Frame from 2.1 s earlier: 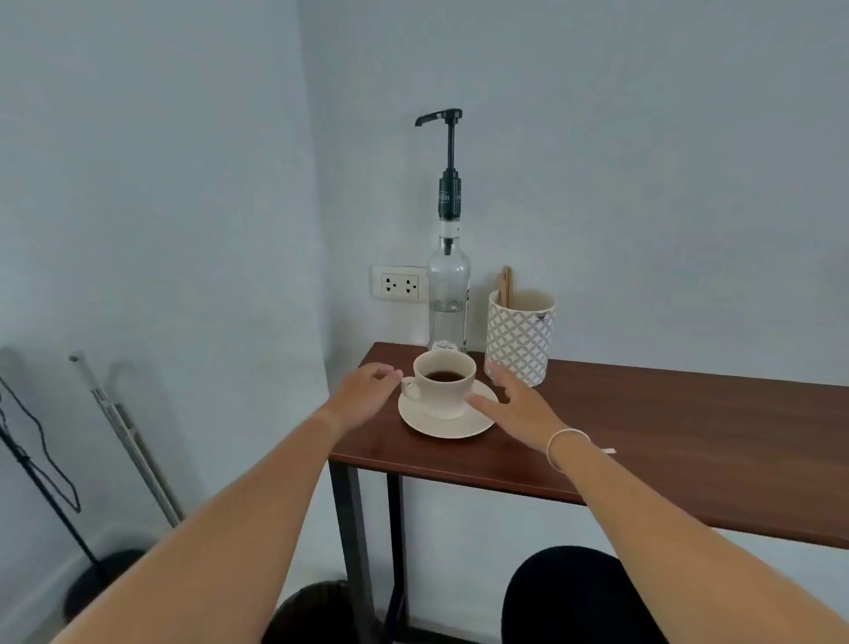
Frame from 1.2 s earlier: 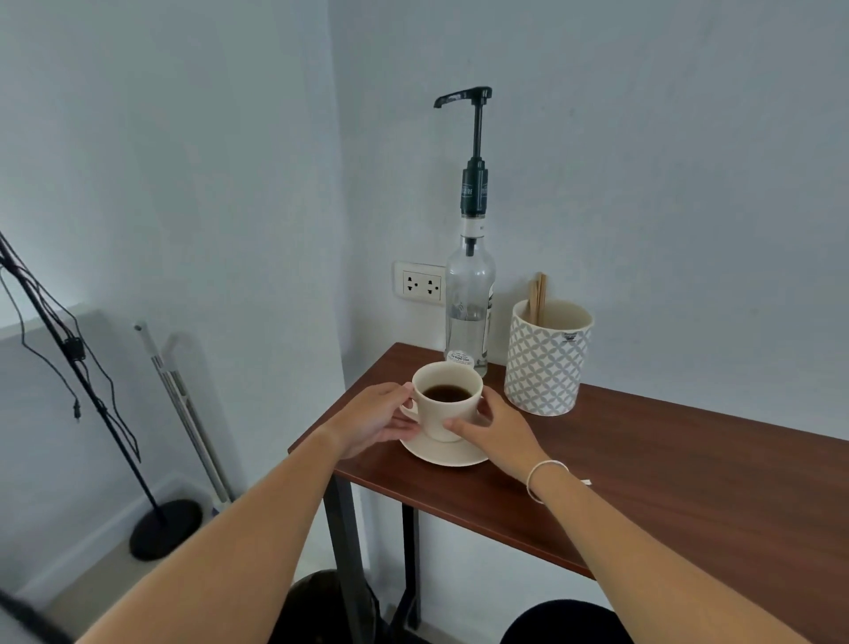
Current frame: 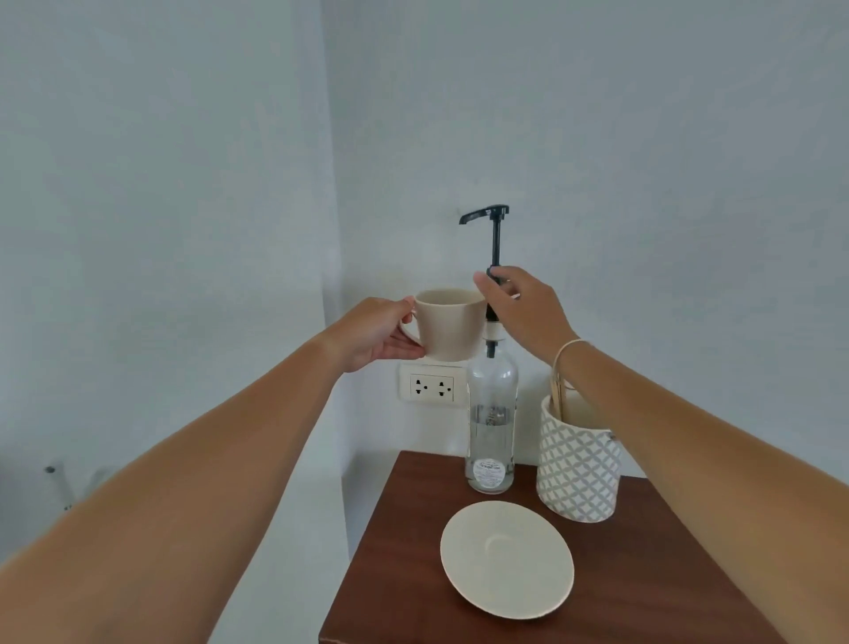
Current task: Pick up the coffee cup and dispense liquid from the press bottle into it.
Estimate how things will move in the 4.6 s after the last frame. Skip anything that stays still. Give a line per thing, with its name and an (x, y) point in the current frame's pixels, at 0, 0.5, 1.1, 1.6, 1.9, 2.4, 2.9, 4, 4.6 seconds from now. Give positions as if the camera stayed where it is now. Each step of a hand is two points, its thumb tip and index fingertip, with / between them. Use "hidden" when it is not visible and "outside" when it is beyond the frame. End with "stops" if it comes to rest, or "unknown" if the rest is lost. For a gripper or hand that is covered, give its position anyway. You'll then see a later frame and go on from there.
cream coffee cup: (450, 324) (461, 279) (453, 261) (454, 262) (456, 265) (456, 270) (457, 278) stops
black bottle pump head: (490, 212) (493, 210) (482, 214) (481, 216) (481, 220) (482, 226) (482, 234) (481, 224) (480, 231)
left hand: (413, 299)/(410, 323) (424, 252)/(420, 275) (417, 235)/(412, 256) (419, 235)/(415, 257) (421, 238)/(417, 258) (421, 243)/(418, 265) (423, 253)/(418, 273) stops
right hand: (479, 273)/(485, 273) (487, 192)/(490, 221) (478, 211)/(480, 223) (478, 212)/(482, 222) (479, 216)/(487, 226) (482, 219)/(491, 230) (481, 230)/(494, 238) (479, 218)/(482, 232) (480, 226)/(481, 235)

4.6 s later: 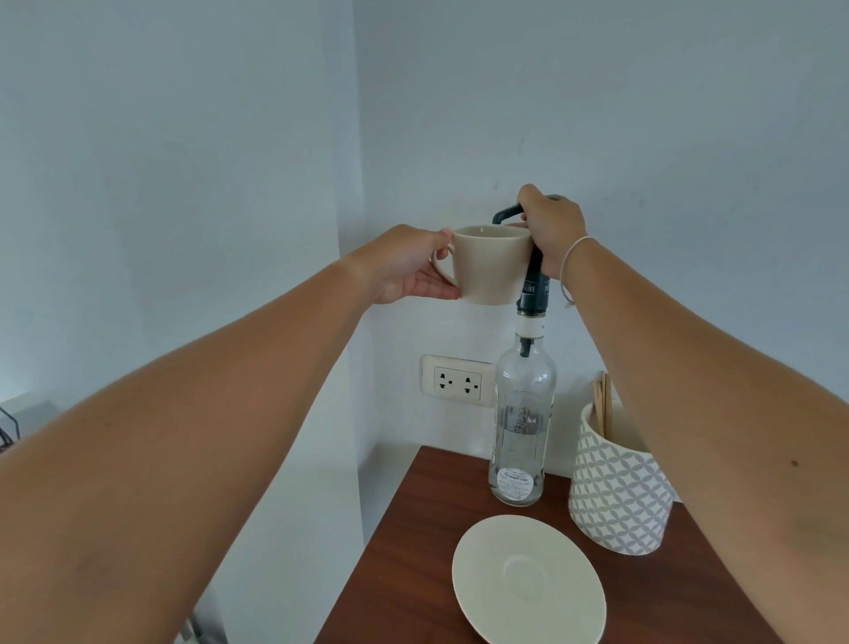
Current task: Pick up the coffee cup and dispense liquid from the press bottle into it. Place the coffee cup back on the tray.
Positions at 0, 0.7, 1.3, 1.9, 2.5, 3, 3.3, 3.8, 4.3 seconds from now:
cream coffee cup: (491, 263) (490, 268) (491, 266) (498, 274) (516, 348) (534, 441) (535, 495) (534, 541) (528, 552)
black bottle pump head: (521, 208) (521, 216) (523, 189) (532, 186) stops
left hand: (451, 232)/(445, 257) (449, 237)/(443, 262) (452, 235)/(445, 259) (453, 242)/(447, 269) (469, 315)/(466, 345) (487, 408)/(486, 439) (487, 467)/(495, 497) (489, 515)/(493, 545) (483, 529)/(489, 551)
right hand: (522, 202)/(522, 213) (520, 212)/(516, 224) (515, 170)/(514, 201) (553, 217)/(559, 242) (524, 345)/(536, 316) (536, 453)/(556, 407) (535, 514)/(558, 464) (535, 573)/(557, 511) (531, 588)/(555, 520)

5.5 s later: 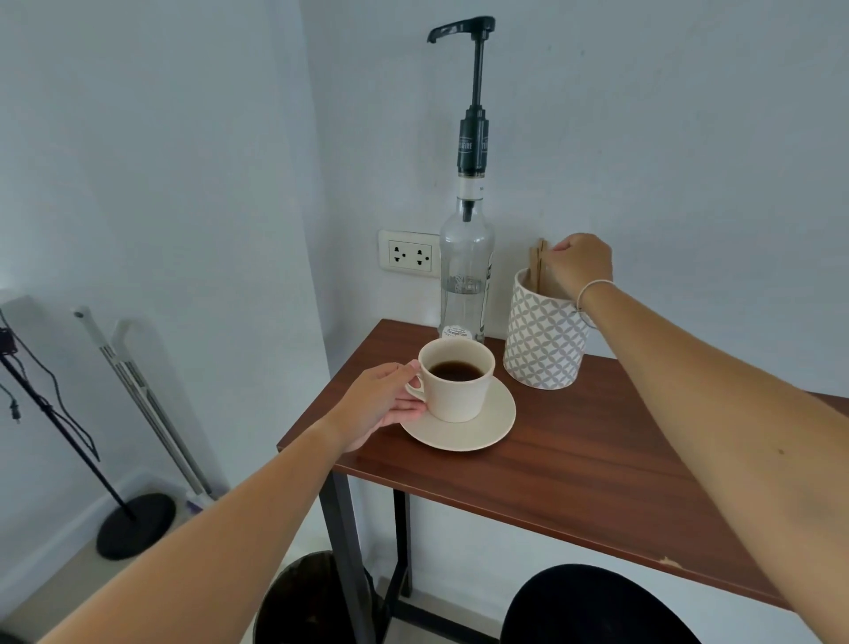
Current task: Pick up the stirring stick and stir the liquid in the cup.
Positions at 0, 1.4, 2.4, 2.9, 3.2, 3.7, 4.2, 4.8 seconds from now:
wooden stirring stick: hidden (558, 244) (467, 318) (459, 323) (444, 329) (442, 325) (445, 323) (461, 332)
right hand: (549, 245)/(548, 263) (567, 217)/(563, 217) (470, 264)/(469, 255) (460, 276)/(461, 274) (442, 277)/(445, 274) (449, 269)/(449, 270) (449, 268)/(446, 272) (460, 274)/(454, 275)

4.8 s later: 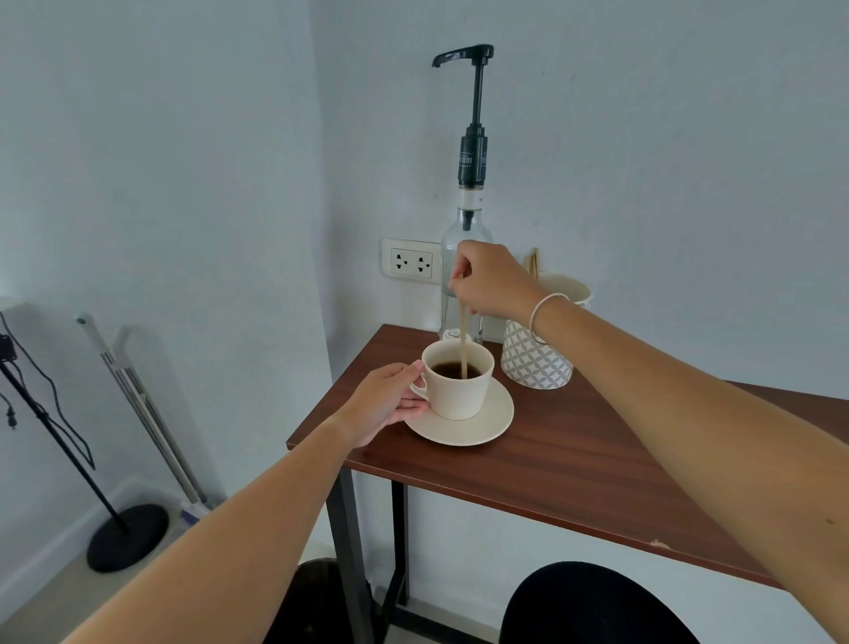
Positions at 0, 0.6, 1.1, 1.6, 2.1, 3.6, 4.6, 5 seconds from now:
wooden stirring stick: (463, 332) (451, 327) (452, 324) (469, 325) (474, 332) (463, 335) (506, 351) (518, 343)
right hand: (462, 278)/(456, 279) (459, 272)/(457, 276) (454, 271)/(457, 276) (465, 275)/(464, 280) (467, 275)/(468, 280) (470, 276)/(467, 281) (565, 321)/(575, 325) (559, 326)/(561, 328)

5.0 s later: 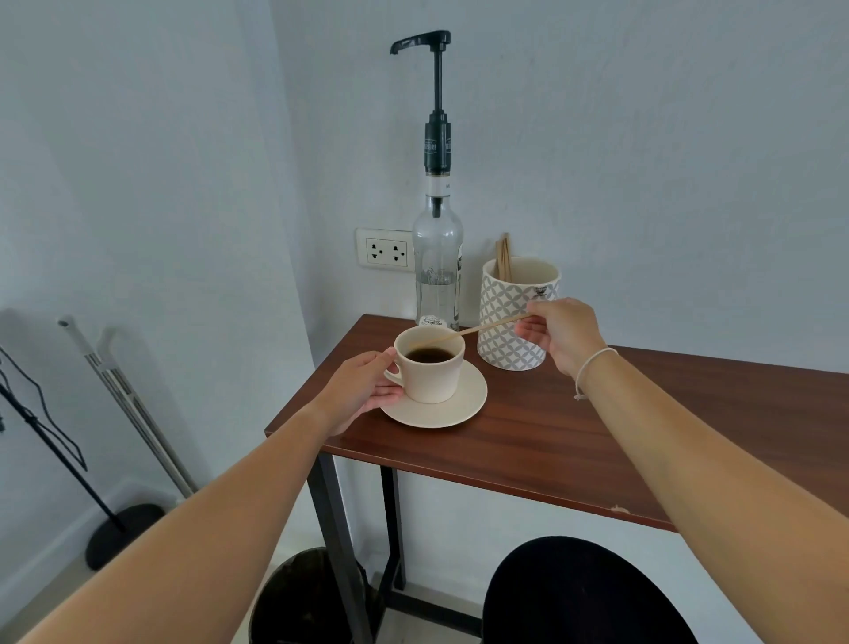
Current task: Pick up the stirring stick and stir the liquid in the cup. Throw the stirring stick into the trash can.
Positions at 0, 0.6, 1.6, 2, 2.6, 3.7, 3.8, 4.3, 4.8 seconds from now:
wooden stirring stick: (488, 325) (472, 335) (443, 322) (402, 387) (351, 487) (355, 564) (348, 576) (329, 622) (329, 622)
left hand: (398, 351)/(405, 360) (392, 349)/(395, 365) (256, 337)/(264, 341) (248, 323)/(268, 297) (258, 322)/(285, 297) (263, 320)/(293, 304) (262, 320)/(292, 304) (262, 321)/(293, 306) (269, 343)/(289, 302)
right hand: (526, 307)/(528, 309) (540, 309)/(552, 315) (374, 298)/(369, 306) (278, 327)/(279, 332) (238, 405)/(236, 413) (266, 466)/(265, 471) (264, 465)/(264, 472) (249, 440)/(263, 442) (204, 355)/(231, 359)

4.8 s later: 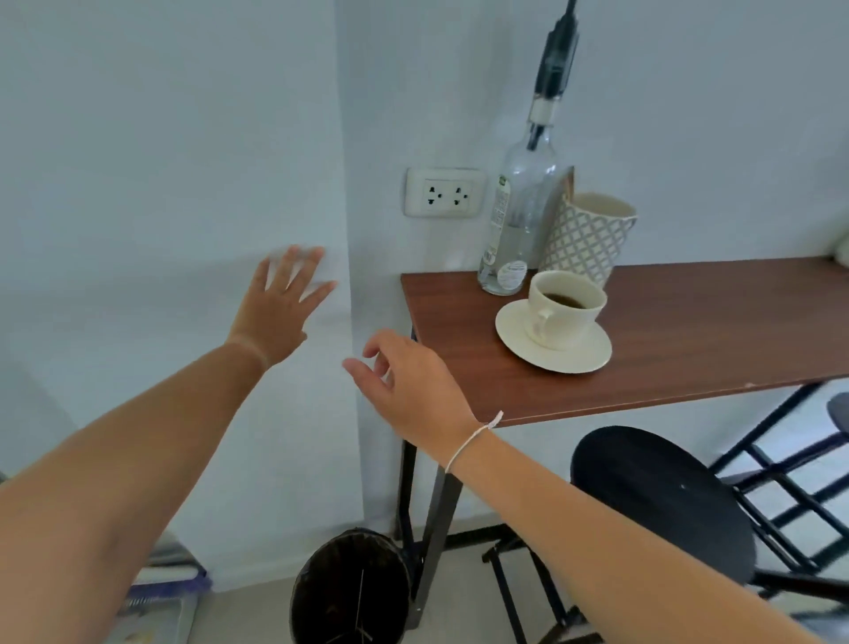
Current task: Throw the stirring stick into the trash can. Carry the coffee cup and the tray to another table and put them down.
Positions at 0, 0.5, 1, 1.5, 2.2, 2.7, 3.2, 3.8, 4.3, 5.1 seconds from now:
cream coffee cup: (564, 309) (564, 309) (564, 309) (564, 309) (548, 312) (555, 313) (539, 338) outside hidden hidden
cream saucer: (553, 336) (553, 336) (553, 336) (553, 336) (551, 341) (557, 345) (544, 373) outside hidden hidden
left hand: (310, 331)/(332, 273) (417, 299)/(398, 265) (511, 330)/(523, 364) (519, 332)/(507, 356) (513, 336)/(493, 348) (513, 338)/(490, 340) (485, 391)/(482, 387) unknown
right hand: (346, 360)/(366, 357) (606, 261)/(601, 276) (607, 303)/(600, 319) (579, 312)/(585, 324) (579, 324)/(572, 320) (585, 332)/(575, 326) (568, 350)/(561, 347) outside unknown

